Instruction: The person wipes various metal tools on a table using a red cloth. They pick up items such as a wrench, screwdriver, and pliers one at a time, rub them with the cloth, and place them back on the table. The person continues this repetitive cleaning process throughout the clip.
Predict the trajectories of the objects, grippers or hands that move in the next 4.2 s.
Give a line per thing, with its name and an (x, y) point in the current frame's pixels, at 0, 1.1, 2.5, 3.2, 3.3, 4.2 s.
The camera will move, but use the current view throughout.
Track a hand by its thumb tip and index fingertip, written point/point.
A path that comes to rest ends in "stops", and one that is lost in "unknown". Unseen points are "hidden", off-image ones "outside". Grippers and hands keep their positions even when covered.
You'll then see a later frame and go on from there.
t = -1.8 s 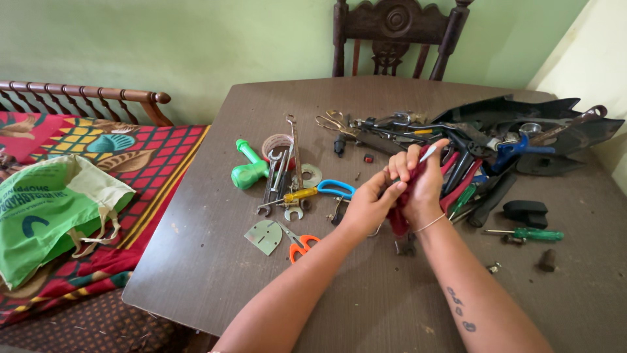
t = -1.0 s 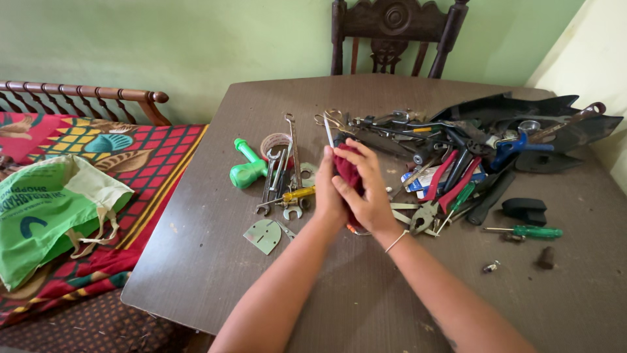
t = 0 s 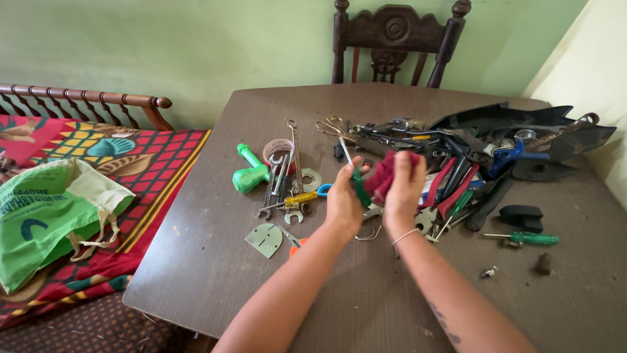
green-handled flat screwdriver: (355, 172) (397, 175) (400, 179) (396, 174) (390, 172) (388, 176)
red cloth: (386, 175) (408, 161) (415, 170) (408, 177) (405, 172) (405, 182)
left hand: (347, 167)/(358, 160) (399, 191)/(394, 173) (388, 177)/(404, 184) (395, 178)/(400, 192) (389, 179)/(383, 181) (391, 179)/(378, 189)
right hand: (406, 157)/(399, 162) (410, 151)/(404, 160) (422, 152)/(410, 148) (424, 145)/(403, 156) (413, 148)/(400, 152) (430, 152)/(407, 163)

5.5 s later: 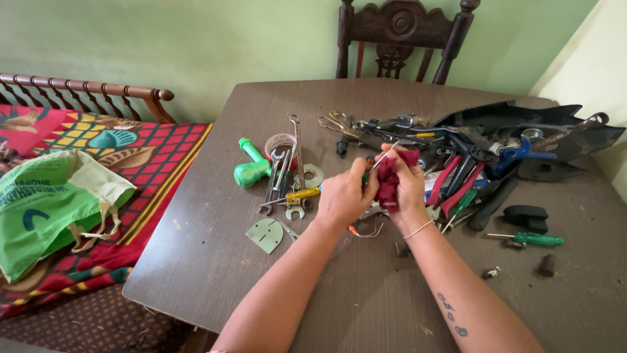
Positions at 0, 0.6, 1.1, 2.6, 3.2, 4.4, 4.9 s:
green-handled flat screwdriver: (369, 172) (370, 164) (355, 162) (397, 170) (352, 166) (383, 159) (387, 186)
red cloth: (390, 179) (381, 185) (377, 180) (415, 161) (362, 178) (391, 166) (405, 175)
left hand: (375, 171)/(366, 171) (371, 166)/(358, 177) (348, 157)/(355, 163) (393, 182)/(399, 167) (346, 157)/(350, 151) (377, 164)/(383, 171) (390, 170)/(394, 185)
right hand: (394, 153)/(387, 148) (377, 166)/(374, 160) (381, 160)/(372, 156) (416, 142)/(411, 147) (343, 191)/(355, 144) (387, 156)/(403, 135) (428, 144)/(406, 157)

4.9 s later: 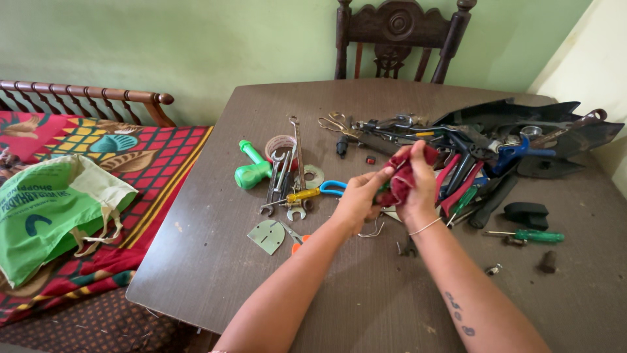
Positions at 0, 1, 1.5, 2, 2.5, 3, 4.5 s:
green-handled flat screwdriver: (384, 186) (356, 160) (381, 167) (391, 173) (361, 160) (371, 163) (324, 149)
red cloth: (402, 175) (361, 182) (385, 177) (399, 179) (371, 181) (381, 177) (344, 182)
left hand: (387, 170)/(391, 185) (347, 155)/(366, 161) (381, 171)/(372, 181) (393, 178)/(382, 183) (358, 161)/(368, 172) (372, 167)/(368, 168) (324, 146)/(331, 141)
right hand: (424, 144)/(403, 157) (360, 174)/(354, 147) (395, 152)/(392, 138) (427, 150)/(403, 156) (370, 162)/(370, 145) (378, 158)/(380, 145) (337, 192)/(334, 157)

